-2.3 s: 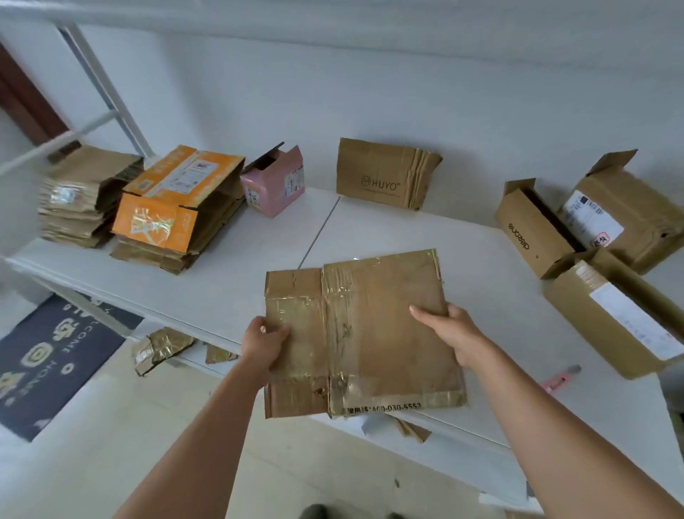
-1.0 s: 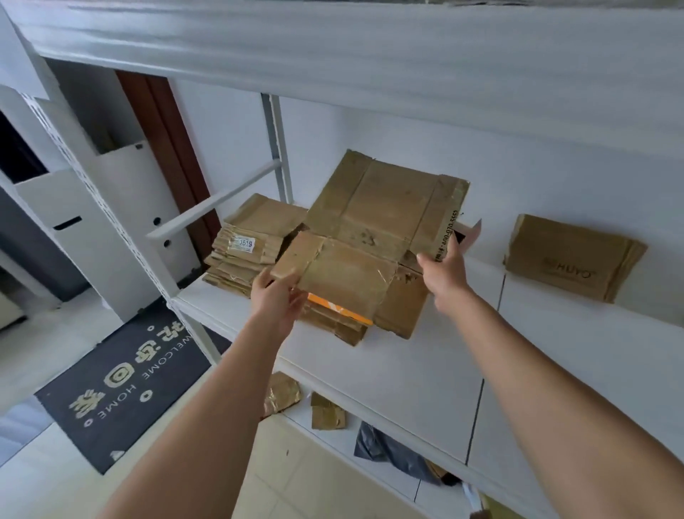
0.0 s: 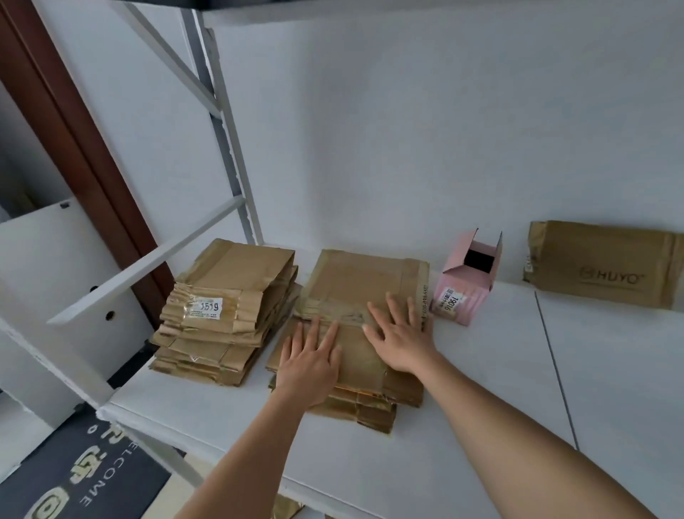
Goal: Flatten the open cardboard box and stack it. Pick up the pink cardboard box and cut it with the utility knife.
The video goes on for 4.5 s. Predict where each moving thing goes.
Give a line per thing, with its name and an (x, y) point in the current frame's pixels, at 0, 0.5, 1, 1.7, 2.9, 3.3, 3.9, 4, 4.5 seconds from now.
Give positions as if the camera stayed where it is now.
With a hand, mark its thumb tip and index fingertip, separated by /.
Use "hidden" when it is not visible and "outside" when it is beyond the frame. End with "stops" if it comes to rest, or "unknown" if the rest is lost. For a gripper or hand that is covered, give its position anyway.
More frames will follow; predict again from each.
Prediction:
flattened brown cardboard box: (356, 319) outside stops
pink cardboard box: (466, 280) (466, 280) (477, 281) (663, 424) outside outside outside outside outside
left hand: (337, 345)/(333, 316) (348, 333)/(335, 309) (406, 313)/(397, 283) (663, 384)/(655, 356) outside outside outside outside outside
right hand: (363, 324)/(369, 301) (413, 315)/(408, 278) (502, 291)/(497, 294) outside outside outside outside outside outside

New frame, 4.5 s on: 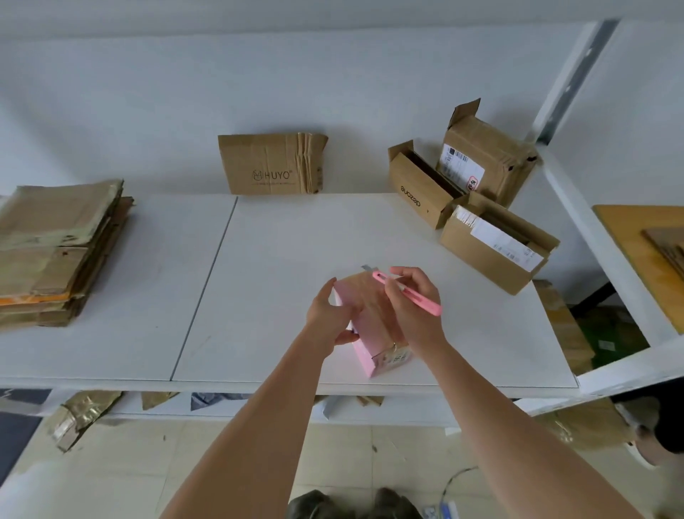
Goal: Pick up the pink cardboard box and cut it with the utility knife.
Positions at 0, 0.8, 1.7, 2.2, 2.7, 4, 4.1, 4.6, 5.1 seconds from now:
pink utility knife: (405, 291) (389, 304) (395, 289) (400, 292) (396, 297) (412, 312) (415, 314) (421, 341) (430, 367)
right hand: (386, 280)/(387, 280) (370, 295)/(377, 298) (377, 284)/(375, 273) (374, 282)/(376, 281) (371, 284)/(372, 284) (379, 302)/(386, 310) (380, 303)/(389, 311) (385, 322)/(401, 334) (400, 343)/(407, 346)

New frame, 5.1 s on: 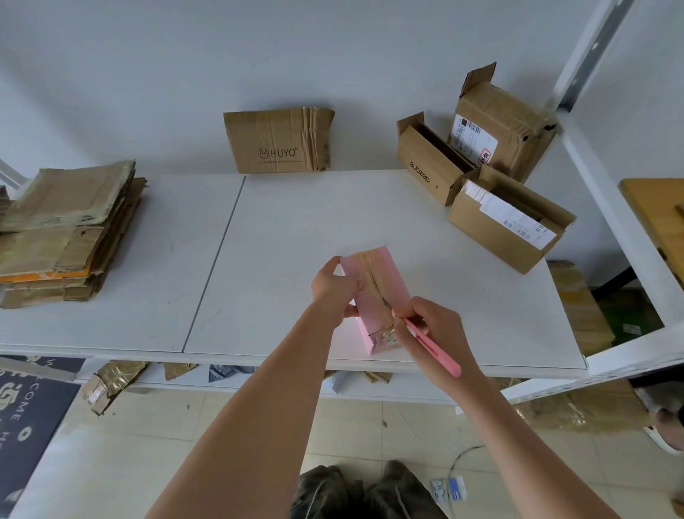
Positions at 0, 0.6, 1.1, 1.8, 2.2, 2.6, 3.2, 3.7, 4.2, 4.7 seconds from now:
pink cardboard box: (376, 299) (381, 291) (384, 285) (392, 285) stops
pink utility knife: (429, 344) (479, 363) (503, 309) (476, 305) (473, 303) (475, 324) (472, 307) (474, 311) (469, 304) (464, 324)
left hand: (360, 286)/(343, 258) (360, 280)/(339, 265) (390, 287)/(366, 253) (393, 295)/(385, 253) (393, 295)/(386, 253) (392, 293)/(387, 255) (393, 294)/(386, 255) (396, 292)/(389, 256) stops
right hand: (397, 319)/(404, 322) (437, 336)/(443, 333) (481, 285)/(473, 291) (453, 280)/(455, 288) (452, 277)/(451, 285) (450, 297)/(452, 309) (453, 280)/(452, 289) (454, 286)/(454, 295) (451, 279)/(451, 289) (446, 295)/(448, 308)

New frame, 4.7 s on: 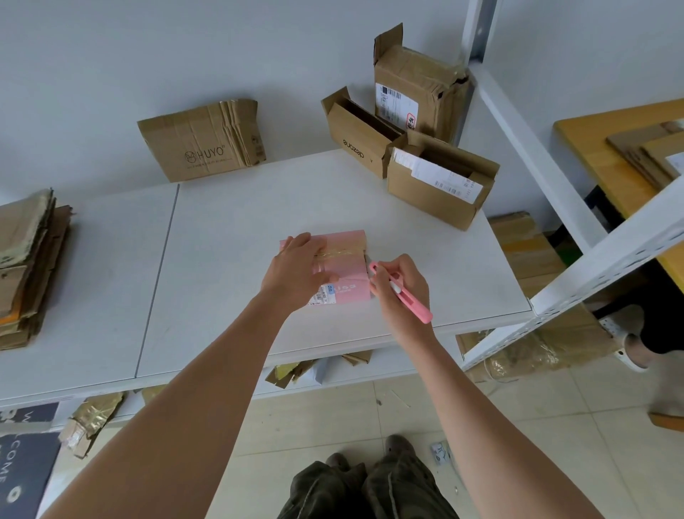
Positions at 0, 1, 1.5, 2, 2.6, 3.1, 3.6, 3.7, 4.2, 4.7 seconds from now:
pink cardboard box: (332, 266) (297, 286) stops
pink utility knife: (401, 291) (374, 274) (369, 300) (366, 299) (372, 327) (368, 307) (363, 302) (365, 302) (364, 320) (402, 300)
left hand: (334, 271)/(325, 243) (313, 285)/(301, 252) (305, 309)/(299, 254) (304, 305)/(299, 254) (305, 305)/(299, 254) (308, 307)/(299, 256) (307, 301)/(298, 252) (308, 301)/(299, 252) (309, 306)/(299, 254) (307, 289)/(266, 238)
right hand: (379, 266)/(383, 278) (354, 251)/(355, 256) (347, 274)/(349, 282) (346, 274)/(347, 283) (345, 299)/(349, 312) (347, 279)/(348, 288) (346, 274)/(345, 284) (346, 276)/(347, 287) (344, 291)/(348, 304) (408, 287)/(404, 275)

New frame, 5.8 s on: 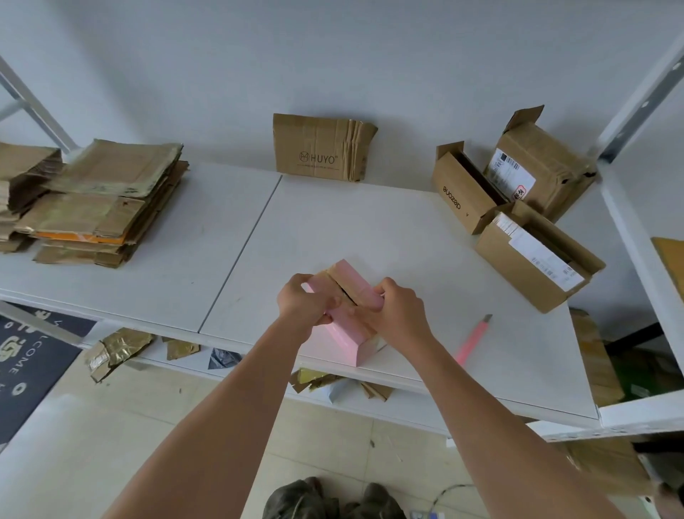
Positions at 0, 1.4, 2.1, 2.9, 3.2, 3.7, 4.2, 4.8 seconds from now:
pink cardboard box: (346, 312) (358, 309) (358, 309) (354, 310) (359, 295) (363, 310) (358, 306) (368, 283)
left hand: (339, 305)/(319, 278) (337, 296)/(324, 268) (340, 302)/(342, 278) (319, 318)/(308, 278) (332, 309)/(317, 283) (302, 336)/(322, 327) (314, 314)/(327, 286) (332, 263)/(334, 274)
right hand: (347, 307)/(374, 298) (385, 313)/(385, 293) (379, 313)/(388, 289) (381, 316)/(419, 289) (392, 327)/(382, 292) (416, 333)/(387, 288) (390, 316)/(408, 275) (414, 274)/(403, 279)

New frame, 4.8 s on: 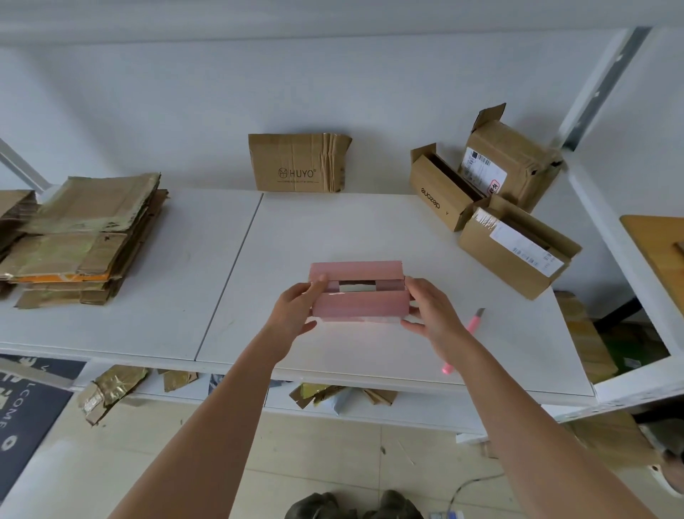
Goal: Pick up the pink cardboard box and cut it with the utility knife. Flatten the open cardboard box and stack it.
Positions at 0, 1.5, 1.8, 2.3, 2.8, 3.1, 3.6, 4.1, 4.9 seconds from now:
pink cardboard box: (359, 291) (358, 311) (357, 310) (342, 329) (339, 336) (342, 331) (249, 328) outside outside
left hand: (322, 275)/(325, 286) (328, 285)/(325, 282) (338, 304)/(326, 277) (290, 360)/(310, 322) (299, 333)/(292, 344) (298, 332)/(296, 335) (195, 349)/(190, 350) outside outside
right hand: (403, 277)/(392, 283) (398, 303)/(398, 320) (400, 306)/(392, 317) (383, 370)/(361, 334) (348, 355)/(363, 319) (348, 355)/(360, 320) (285, 317)/(296, 315) (16, 321)/(69, 301) outside/(26, 192)

